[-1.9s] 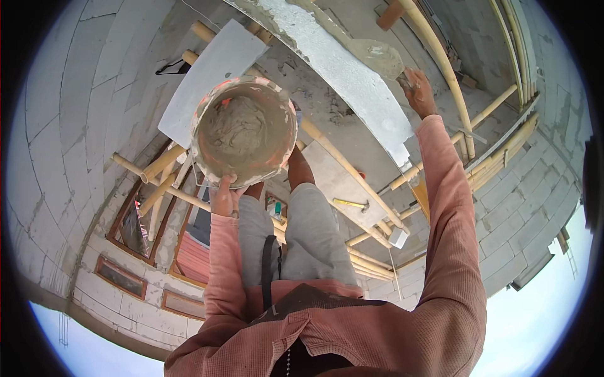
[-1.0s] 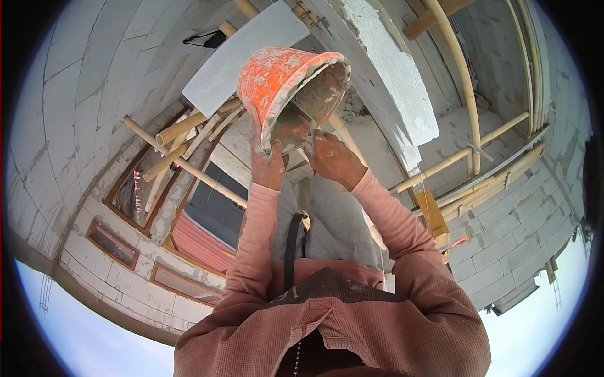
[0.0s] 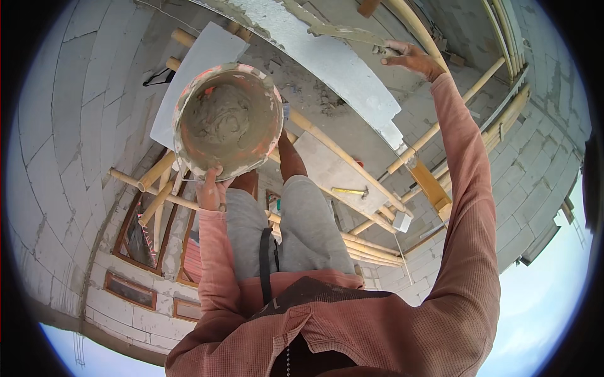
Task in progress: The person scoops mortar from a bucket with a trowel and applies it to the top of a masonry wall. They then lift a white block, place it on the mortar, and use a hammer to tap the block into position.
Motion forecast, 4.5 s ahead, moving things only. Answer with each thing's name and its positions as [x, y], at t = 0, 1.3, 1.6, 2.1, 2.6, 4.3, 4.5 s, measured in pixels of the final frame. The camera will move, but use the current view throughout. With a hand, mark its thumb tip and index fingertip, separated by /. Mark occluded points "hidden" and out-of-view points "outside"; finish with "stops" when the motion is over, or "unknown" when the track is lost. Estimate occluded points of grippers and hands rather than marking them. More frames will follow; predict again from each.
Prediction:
orange mortar bucket: [227, 122] [237, 121] [228, 120] [231, 97] [202, 108] [180, 143] [182, 141]
wooden-handled trowel: [351, 36] [266, 123] [235, 164] [257, 120] [320, 124] [306, 112] [305, 85]
left hand: [216, 169]/[209, 154] [225, 168]/[211, 146] [219, 170]/[207, 150] [209, 141]/[204, 124] [183, 148]/[181, 135] [171, 182]/[173, 172] [178, 182]/[177, 169]
right hand: [382, 61]/[377, 48] [277, 157]/[288, 147] [237, 176]/[249, 176] [275, 165]/[265, 167] [295, 155]/[292, 145] [279, 128]/[295, 122] [272, 111]/[285, 100]

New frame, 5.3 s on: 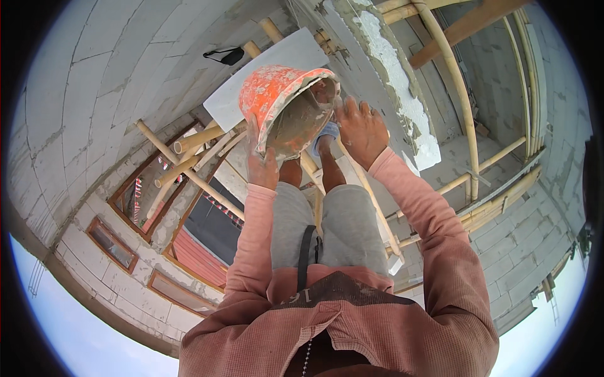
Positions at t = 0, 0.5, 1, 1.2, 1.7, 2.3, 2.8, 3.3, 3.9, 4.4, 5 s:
orange mortar bucket: [288, 109] [296, 101] [308, 81] [301, 76] [268, 133] [273, 143] [273, 141] [305, 125] [300, 112] stops
wooden-handled trowel: [326, 97] [297, 128] [336, 105] [389, 57] outside outside [329, 54] [320, 140] [301, 117] stops
large white masonry block: [255, 72] [255, 72] [255, 72] [255, 72] [255, 72] [255, 72] [255, 72] [255, 72] [255, 72] [271, 89] [272, 98]
left hand: [271, 152]/[254, 120] [274, 152]/[260, 121] [282, 132]/[281, 122] [281, 130]/[275, 114] [264, 179]/[255, 166] [273, 186]/[264, 173] [274, 178]/[268, 166] [292, 151]/[283, 142] [285, 125]/[280, 121] [232, 135]/[235, 142] [213, 119]/[219, 114]
right hand: [344, 132]/[344, 106] [329, 156]/[325, 131] [366, 129]/[367, 112] [408, 90]/[411, 71] outside outside unknown

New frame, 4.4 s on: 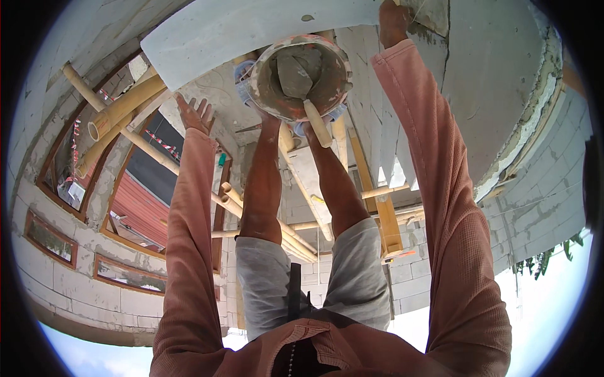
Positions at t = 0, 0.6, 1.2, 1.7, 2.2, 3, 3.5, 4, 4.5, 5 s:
large white masonry block: [260, 26] [246, 41] [257, 21] [221, 17] [220, 19] hidden hidden hidden hidden hidden
left hand: [176, 94]/[180, 99] [148, 65]/[161, 55] [125, 53]/[136, 61] [146, 38]/[125, 31] [158, 63]/[151, 16] unknown
right hand: outside outside outside [353, 20]/outside [353, 9]/outside [370, 359]/[415, 356] [447, 322]/[486, 319] [478, 282]/[518, 272] [474, 276]/[518, 263] [473, 271]/[517, 257]

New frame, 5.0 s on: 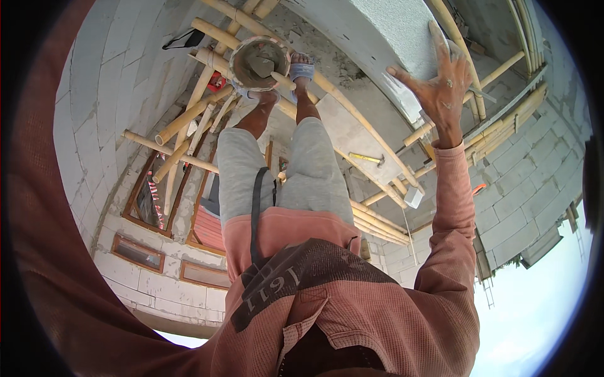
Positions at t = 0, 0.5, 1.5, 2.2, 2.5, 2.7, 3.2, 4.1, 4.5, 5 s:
large white masonry block: [387, 24] [392, 34] [391, 35] [355, 4] outside outside outside outside outside outside
yellow-handled claw hammer: [367, 158] [367, 158] [367, 158] [367, 158] [367, 158] [360, 161] [383, 178] [430, 124] [462, 133] hidden
right hand: [390, 76]/[431, 30] [387, 77]/[427, 31] [399, 70]/[427, 38] [379, 138]/[375, 137] [352, 152]/[351, 156] [351, 151]/[348, 160] [375, 183]/[366, 184] [418, 134]/[399, 139] [457, 148]/[437, 151] unknown

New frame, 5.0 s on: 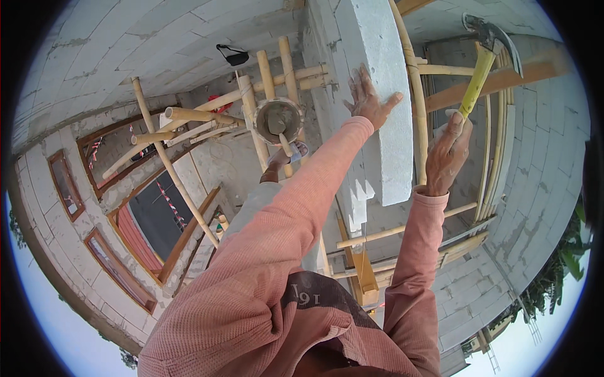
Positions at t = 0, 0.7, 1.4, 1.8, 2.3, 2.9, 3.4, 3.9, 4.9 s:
large white masonry block: [382, 90] hidden hidden hidden [377, 76] [374, 105] [365, 98] [377, 38] [388, 127]
yellow-handled claw hammer: [476, 85] [417, 68] [412, 60] [492, 156] [432, 80] [435, 221] [392, 240] [374, 259] [377, 228]
right hand: [456, 119]/[447, 118] [420, 68]/[413, 79] [417, 63]/[413, 76] [458, 159]/[448, 162] [413, 109]/[420, 116] [414, 240]/[403, 242] [366, 240]/[366, 243] [378, 254]/[368, 251] [363, 230]/[354, 231]

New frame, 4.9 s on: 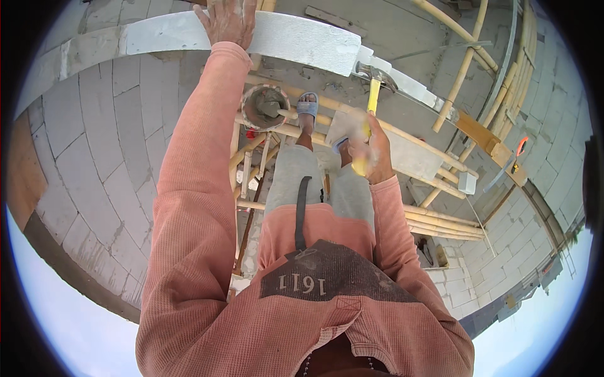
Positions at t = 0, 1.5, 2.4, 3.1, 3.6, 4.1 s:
large white masonry block: [250, 36] [209, 42] [216, 33] [220, 33] [267, 31] [279, 34]
yellow-handled claw hammer: [373, 99] [135, 36] [143, 19] [150, 17] [399, 19] [399, 86]
left hand: [259, 2]/outside [197, 9]/outside [193, 1]/outside outside outside [196, 2]/outside
right hand: [372, 113]/[364, 124] [166, 30]/[162, 18] [163, 14]/[174, 0] [174, 10]/outside [406, 22]/[399, 43] [403, 80]/[399, 90]

